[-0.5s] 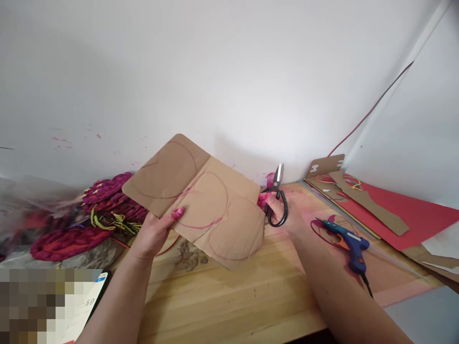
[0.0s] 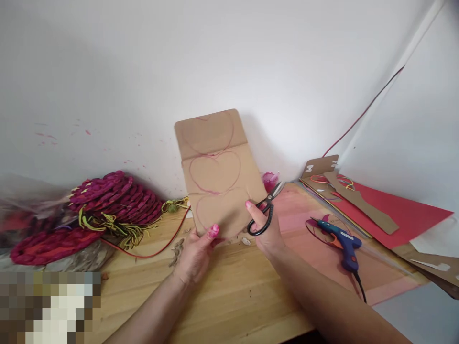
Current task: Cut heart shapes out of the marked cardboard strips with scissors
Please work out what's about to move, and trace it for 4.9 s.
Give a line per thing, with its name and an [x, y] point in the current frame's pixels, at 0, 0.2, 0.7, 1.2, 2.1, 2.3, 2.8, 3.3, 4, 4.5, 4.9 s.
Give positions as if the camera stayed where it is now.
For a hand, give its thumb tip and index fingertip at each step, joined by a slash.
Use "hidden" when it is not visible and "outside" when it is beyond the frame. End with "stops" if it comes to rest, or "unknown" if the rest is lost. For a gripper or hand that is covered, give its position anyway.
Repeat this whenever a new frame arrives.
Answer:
black-handled scissors: [264, 207] [250, 211] [242, 222] [242, 223] [242, 223] [241, 223] [241, 221] [242, 222] [242, 221] [239, 227] [239, 226]
cardboard strip marked with hearts: [217, 173] [193, 170] [196, 171] [196, 169] [203, 171] [204, 170] [204, 174] [205, 176] [212, 175] [212, 179] [218, 170]
left hand: [214, 222]/[213, 211] [200, 211]/[193, 204] [202, 212]/[195, 204] [204, 214]/[197, 204] [202, 213]/[196, 201] [203, 213]/[197, 201] [204, 212]/[199, 205] [205, 215]/[200, 206] [202, 214]/[196, 202] [195, 216]/[192, 204] [191, 208]/[191, 203]
right hand: [247, 201]/[249, 202] [236, 209]/[238, 219] [228, 218]/[238, 231] [229, 219]/[242, 234] [233, 214]/[240, 235] [236, 212]/[235, 235] [233, 213]/[234, 234] [235, 210]/[235, 235] [232, 210]/[236, 233] [230, 217]/[236, 243] [224, 225]/[236, 239]

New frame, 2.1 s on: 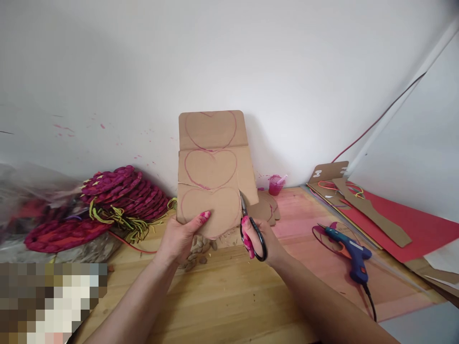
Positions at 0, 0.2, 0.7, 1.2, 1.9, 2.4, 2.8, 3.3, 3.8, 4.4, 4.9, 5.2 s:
black-handled scissors: [249, 225] [248, 225] [248, 223] [249, 224] [249, 223] [246, 228] [245, 228] [238, 234] [237, 236] [244, 233] [247, 229] [243, 233]
cardboard strip marked with hearts: [213, 170] [213, 169] [214, 173] [214, 176] [221, 175] [221, 178] [227, 170] [225, 169] [223, 174] [226, 174] [227, 180] [228, 184]
left hand: [210, 212]/[203, 200] [211, 212]/[204, 200] [212, 212]/[206, 204] [213, 214]/[207, 205] [210, 213]/[204, 201] [203, 214]/[199, 202] [199, 206]/[198, 202] [202, 206]/[192, 194] [197, 204]/[189, 188] [205, 210]/[197, 194] [204, 214]/[197, 195] [200, 213]/[197, 198]
right hand: [241, 215]/[247, 237] [244, 213]/[241, 237] [241, 214]/[240, 236] [244, 211]/[241, 237] [241, 211]/[242, 235] [238, 218]/[242, 245] [231, 225]/[242, 241] [239, 219]/[231, 249] [242, 216]/[228, 253] [247, 212]/[232, 246] [252, 209]/[239, 245] [241, 218]/[238, 251]

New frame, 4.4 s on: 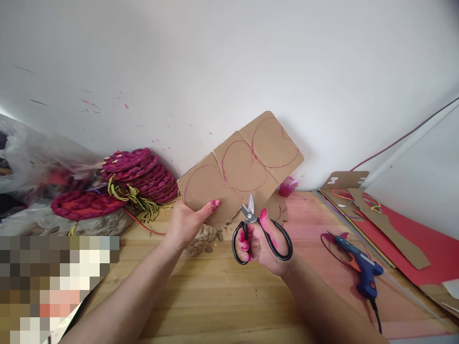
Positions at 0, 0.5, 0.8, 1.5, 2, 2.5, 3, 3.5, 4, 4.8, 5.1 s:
black-handled scissors: [255, 229] [258, 225] [253, 229] [246, 239] [242, 243] [240, 241] stops
cardboard strip marked with hearts: [242, 168] [243, 174] [243, 178] [240, 187] [237, 193] [236, 192] [235, 193] [241, 200] [241, 199] [241, 199] [233, 200]
left hand: [219, 201]/[210, 185] [218, 205]/[210, 185] [214, 203]/[210, 188] [207, 206]/[206, 190] [202, 208]/[204, 196] [203, 205]/[205, 192] [205, 197]/[202, 185] [211, 205]/[210, 192] [210, 205]/[209, 194] stops
right hand: [261, 209]/[241, 240] [265, 206]/[247, 240] [254, 214]/[245, 246] [238, 231]/[245, 256] [230, 240]/[245, 260] [227, 241]/[245, 257] [234, 228]/[238, 252] [236, 226]/[238, 253] [233, 232]/[239, 256] [229, 239]/[244, 255] [225, 245]/[244, 254]

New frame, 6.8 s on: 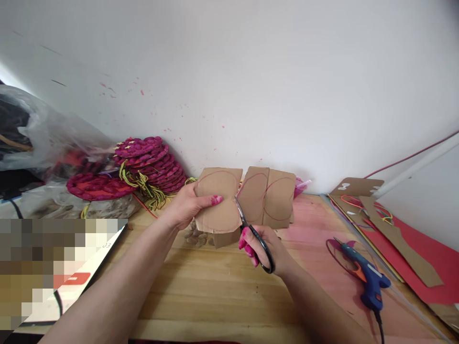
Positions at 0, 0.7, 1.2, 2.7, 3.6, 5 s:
black-handled scissors: [250, 234] [246, 235] [246, 233] [226, 260] [246, 238] [268, 219]
cardboard strip marked with hearts: [252, 198] [252, 201] [255, 200] [255, 221] [215, 160] [225, 176]
left hand: [224, 198]/[221, 186] [225, 197]/[220, 188] [224, 198]/[219, 184] [279, 206]/[276, 196] [181, 136]/[173, 155] [221, 184]/[210, 171]
right hand: [238, 230]/[242, 249] [231, 231]/[239, 248] [235, 229]/[239, 247] [214, 274]/[228, 264] [233, 232]/[244, 242] [259, 209]/[263, 227]

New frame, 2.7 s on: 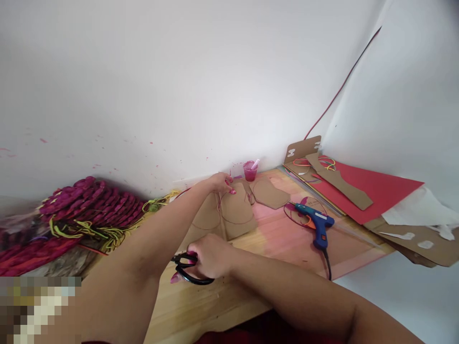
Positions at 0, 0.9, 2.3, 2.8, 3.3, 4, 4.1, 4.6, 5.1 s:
black-handled scissors: [188, 267] [198, 239] [211, 214] stops
cardboard strip marked with hearts: [219, 216] [151, 179] [170, 189] [169, 189] [175, 192] [175, 191] [177, 191] [175, 194] [174, 196]
left hand: [235, 194]/[233, 185] [84, 174]/[89, 194] [160, 200]/[148, 191] [162, 200]/[147, 189] [164, 200]/[155, 190] [161, 200]/[152, 190] [159, 198]/[152, 193] stops
right hand: [174, 286]/[193, 269] [180, 241]/[200, 243] [199, 209]/[212, 222] [202, 210]/[214, 224] [199, 211]/[212, 225] [199, 212]/[217, 225] [197, 213]/[216, 226] [202, 204]/[211, 228] [201, 209]/[216, 229]

